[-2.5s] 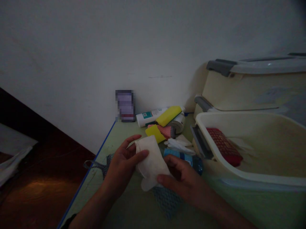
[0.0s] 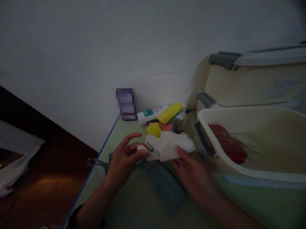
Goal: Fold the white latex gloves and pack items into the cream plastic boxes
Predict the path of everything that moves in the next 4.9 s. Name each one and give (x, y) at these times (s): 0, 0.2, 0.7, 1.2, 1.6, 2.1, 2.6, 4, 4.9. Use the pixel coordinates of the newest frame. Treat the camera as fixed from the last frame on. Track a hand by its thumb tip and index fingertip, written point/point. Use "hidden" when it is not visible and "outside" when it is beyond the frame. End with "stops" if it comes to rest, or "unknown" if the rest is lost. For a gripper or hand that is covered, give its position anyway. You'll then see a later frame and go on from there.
white latex glove: (167, 146) (169, 145) (167, 151) (169, 150) (167, 153) (166, 153) (170, 152) stops
left hand: (151, 150)/(141, 136) (149, 151)/(139, 145) (154, 150)/(147, 147) (156, 153)/(150, 147) (154, 151)/(150, 151) (154, 152)/(146, 147) (152, 150)/(149, 144) (151, 158)/(150, 155) (155, 156)/(149, 146)
right hand: (178, 145)/(176, 130) (178, 146)/(176, 132) (174, 153)/(171, 135) (176, 150)/(172, 133) (171, 153)/(169, 137) (169, 156)/(168, 140) (165, 155)/(164, 142) (170, 151)/(172, 134) (171, 153)/(169, 138)

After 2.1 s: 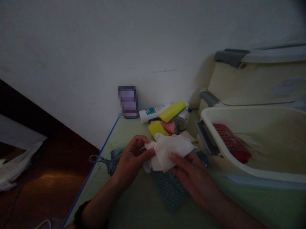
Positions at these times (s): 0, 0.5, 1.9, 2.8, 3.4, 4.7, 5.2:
white latex glove: (168, 151) (173, 150) (175, 149) (175, 149) (174, 148) (176, 152) (172, 151)
left hand: (156, 149)/(148, 144) (154, 147)/(151, 142) (154, 155)/(153, 153) (158, 154)/(151, 144) (159, 151)/(154, 153) (170, 161)/(168, 151) (166, 158)/(162, 152)
right hand: (172, 154)/(170, 138) (168, 153)/(167, 140) (173, 149)/(175, 132) (174, 151)/(171, 136) (171, 153)/(171, 140) (171, 156)/(166, 141) (168, 154)/(165, 143)

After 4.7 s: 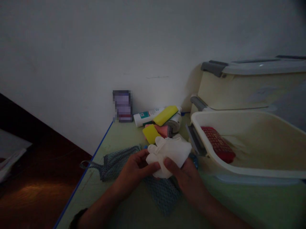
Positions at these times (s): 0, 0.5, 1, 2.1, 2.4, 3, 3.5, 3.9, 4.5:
white latex glove: (168, 155) (164, 154) (163, 156) (164, 156) (163, 158) (161, 167) (161, 163) (166, 153) (165, 149)
left hand: (162, 164)/(161, 155) (159, 161)/(155, 156) (158, 159)/(154, 154) (156, 157)/(153, 155) (156, 158)/(152, 157) (160, 169)/(158, 164) (161, 173)/(161, 161) (157, 177)/(157, 159) (155, 160)/(153, 147)
right hand: (162, 158)/(159, 144) (160, 157)/(158, 147) (159, 159)/(161, 141) (162, 157)/(157, 147) (168, 152)/(163, 144) (163, 155)/(160, 155) (163, 155)/(160, 148) (171, 150)/(171, 135) (168, 152)/(168, 135)

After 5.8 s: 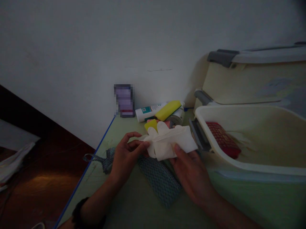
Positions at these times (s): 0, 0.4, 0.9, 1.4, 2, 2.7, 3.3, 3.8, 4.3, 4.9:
white latex glove: (169, 141) (168, 143) (169, 147) (167, 148) (167, 149) (159, 159) (164, 152) (163, 154) (157, 162) (157, 153)
left hand: (150, 143)/(141, 137) (150, 144)/(143, 136) (156, 150)/(149, 138) (153, 149)/(155, 148) (160, 155)/(159, 154) (149, 147)/(157, 152) (160, 170)/(163, 151) (159, 156)/(163, 152) (151, 146)/(157, 153) (156, 152)/(157, 144)
right hand: (176, 143)/(178, 124) (174, 144)/(168, 131) (164, 153)/(164, 136) (162, 153)/(163, 137) (167, 152)/(169, 139) (168, 164)/(154, 150) (171, 148)/(161, 151) (167, 151)/(161, 146) (171, 164)/(152, 152) (161, 156)/(162, 145)

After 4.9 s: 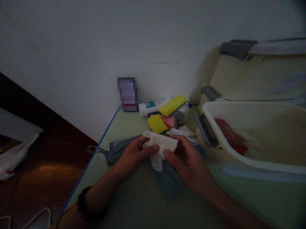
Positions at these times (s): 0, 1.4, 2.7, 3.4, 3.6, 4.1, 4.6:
white latex glove: (161, 148) (161, 153) (157, 148) (156, 146) stops
left hand: (160, 147)/(161, 139) (162, 157)/(161, 150) (161, 152)/(158, 151) (157, 147)/(155, 147) (159, 149)/(156, 148) (159, 149)/(155, 147) (159, 148)/(154, 146)
right hand: (165, 150)/(166, 140) (173, 141)/(170, 141) (171, 151)/(169, 146) (171, 155)/(163, 154) (168, 155)/(163, 153) (168, 160)/(162, 153) (165, 164)/(158, 156)

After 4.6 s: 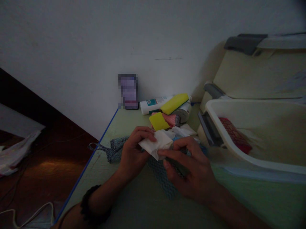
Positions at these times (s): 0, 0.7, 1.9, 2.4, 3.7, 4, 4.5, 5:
right hand: (167, 162)/(160, 154) (168, 158)/(161, 152) (170, 154)/(164, 148) (170, 154)/(163, 148) (172, 151)/(165, 142) (173, 150)/(169, 146) (171, 152)/(168, 149) (170, 153)/(167, 148)

